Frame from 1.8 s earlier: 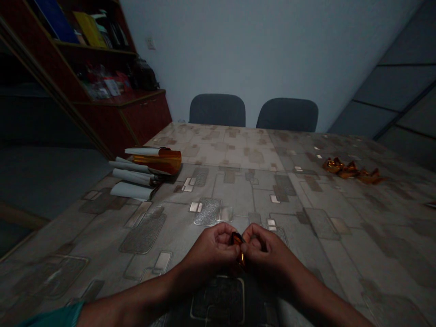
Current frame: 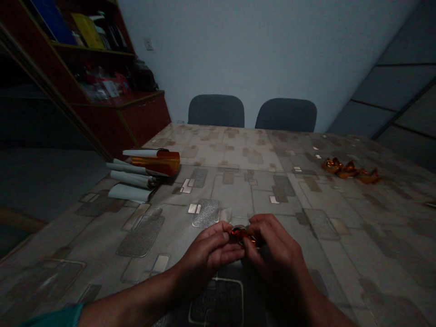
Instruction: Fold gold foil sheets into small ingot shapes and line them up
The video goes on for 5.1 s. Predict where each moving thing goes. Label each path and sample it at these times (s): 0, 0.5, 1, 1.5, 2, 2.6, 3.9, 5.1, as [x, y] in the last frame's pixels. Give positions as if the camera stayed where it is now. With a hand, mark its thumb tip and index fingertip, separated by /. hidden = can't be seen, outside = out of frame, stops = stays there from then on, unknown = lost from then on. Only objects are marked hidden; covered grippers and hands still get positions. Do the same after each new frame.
folded gold foil ingot: [241, 235] [243, 238] [242, 238] [248, 244] [239, 239] [239, 248] stops
left hand: [236, 233]/[234, 233] [238, 235]/[240, 235] [242, 238]/[243, 241] [239, 239]/[244, 240] [241, 250]/[241, 247] [241, 249]/[233, 243] [246, 252]/[236, 242] [244, 252]/[238, 235]
right hand: [252, 236]/[246, 241] [254, 236]/[252, 244] [249, 236]/[242, 241] [253, 231]/[247, 236] [247, 242]/[244, 247] [239, 246]/[242, 246] [239, 255]/[245, 251] [240, 250]/[247, 250]

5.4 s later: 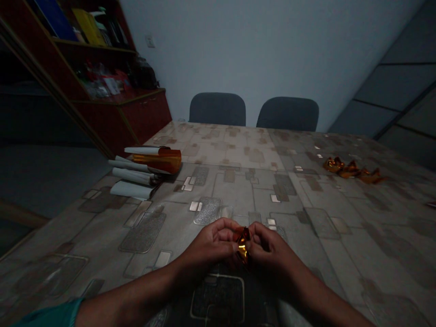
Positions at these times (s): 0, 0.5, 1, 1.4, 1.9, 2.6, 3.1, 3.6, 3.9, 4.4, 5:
left hand: [244, 246]/[241, 233] [243, 242]/[240, 231] [243, 244]/[240, 229] [244, 245]/[240, 232] [242, 242]/[238, 229] [236, 233]/[238, 223] [244, 243]/[238, 228] [243, 242]/[239, 230] [243, 244]/[240, 231] [239, 242]/[239, 227] [242, 249]/[240, 231]
right hand: [240, 248]/[250, 248] [242, 243]/[244, 252] [241, 242]/[238, 251] [239, 244]/[243, 254] [242, 241]/[246, 254] [244, 237]/[248, 249] [241, 238]/[242, 249] [242, 236]/[244, 250] [243, 242]/[247, 255] [244, 239]/[244, 252] [240, 243]/[238, 254]

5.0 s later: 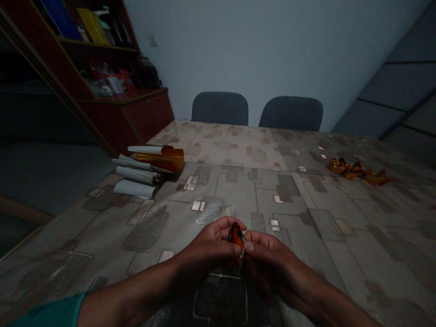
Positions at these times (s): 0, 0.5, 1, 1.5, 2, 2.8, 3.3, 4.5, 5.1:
folded gold foil ingot: [238, 244] [239, 247] [245, 245] [244, 246] [245, 247] [244, 246] [245, 248] stops
right hand: [244, 244]/[241, 255] [242, 244]/[242, 255] [245, 237]/[248, 258] [242, 243]/[242, 259] [242, 242]/[249, 260] [243, 238]/[241, 257] stops

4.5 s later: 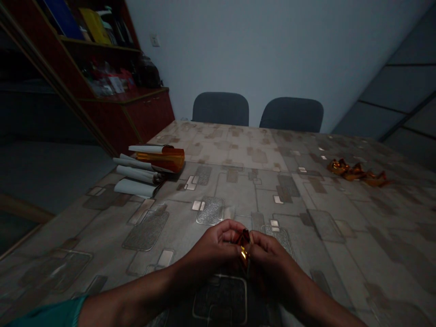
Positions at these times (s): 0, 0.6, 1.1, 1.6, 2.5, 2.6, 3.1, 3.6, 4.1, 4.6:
folded gold foil ingot: [245, 250] [245, 250] [245, 250] [244, 244] [248, 231] [248, 229] [293, 193] [347, 184] [353, 177] [355, 177]
left hand: [250, 252]/[246, 237] [250, 251]/[245, 237] [253, 255]/[245, 235] [247, 243]/[244, 230] [240, 230]/[237, 225] [240, 232]/[238, 224] [239, 242]/[237, 224] [241, 242]/[240, 227] [241, 240]/[240, 228] [243, 233]/[245, 240]
right hand: [238, 247]/[242, 255] [239, 243]/[242, 255] [236, 251]/[240, 256] [247, 236]/[245, 252] [246, 239]/[242, 227] [245, 237]/[242, 227] [291, 198]/[289, 194] [338, 186]/[341, 184] [348, 184]/[354, 181] [354, 181]/[354, 185]

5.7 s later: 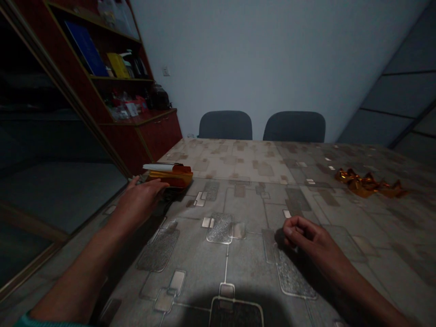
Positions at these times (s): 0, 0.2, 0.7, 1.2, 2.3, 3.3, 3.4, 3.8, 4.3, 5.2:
white-backed gold foil sheet: hidden [163, 185] [247, 242] [256, 260] [259, 271] [260, 267] [265, 275] [262, 273] [260, 266] [262, 260]
left hand: [162, 188]/[167, 186] [161, 184]/[166, 179] [243, 278]/[259, 276] [255, 289]/[252, 291] [233, 289]/[253, 272] [246, 297]/[254, 289] [242, 296]/[255, 285] [237, 283]/[247, 277] [230, 278]/[246, 267] [234, 263]/[242, 237]
right hand: [281, 226]/[286, 237] [282, 225]/[286, 236] [288, 243]/[267, 224] [275, 236]/[273, 237] [287, 300]/[272, 307] [288, 266]/[281, 273] [290, 265]/[285, 272] [290, 273]/[272, 263] [293, 277]/[280, 277] [292, 263]/[288, 263]

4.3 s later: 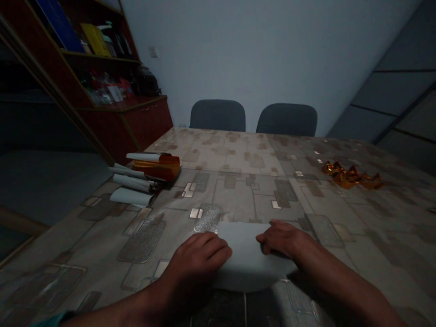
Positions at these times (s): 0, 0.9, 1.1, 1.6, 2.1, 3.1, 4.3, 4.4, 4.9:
white-backed gold foil sheet: [245, 254] [248, 248] [248, 248] [247, 245] stops
left hand: [216, 266]/[232, 255] [221, 252]/[229, 227] [225, 251]/[232, 238] [225, 251]/[232, 242] [223, 250]/[236, 241] [237, 312]/[253, 259] [235, 315]/[257, 259] [235, 316]/[257, 260] [220, 311]/[247, 263]
right hand: [276, 263]/[264, 264] [276, 250]/[273, 251] [274, 246]/[271, 244] [270, 237]/[271, 244] [269, 237]/[270, 244] [271, 237]/[271, 244] [255, 255]/[247, 252] [255, 254]/[247, 252] [267, 259]/[257, 256]

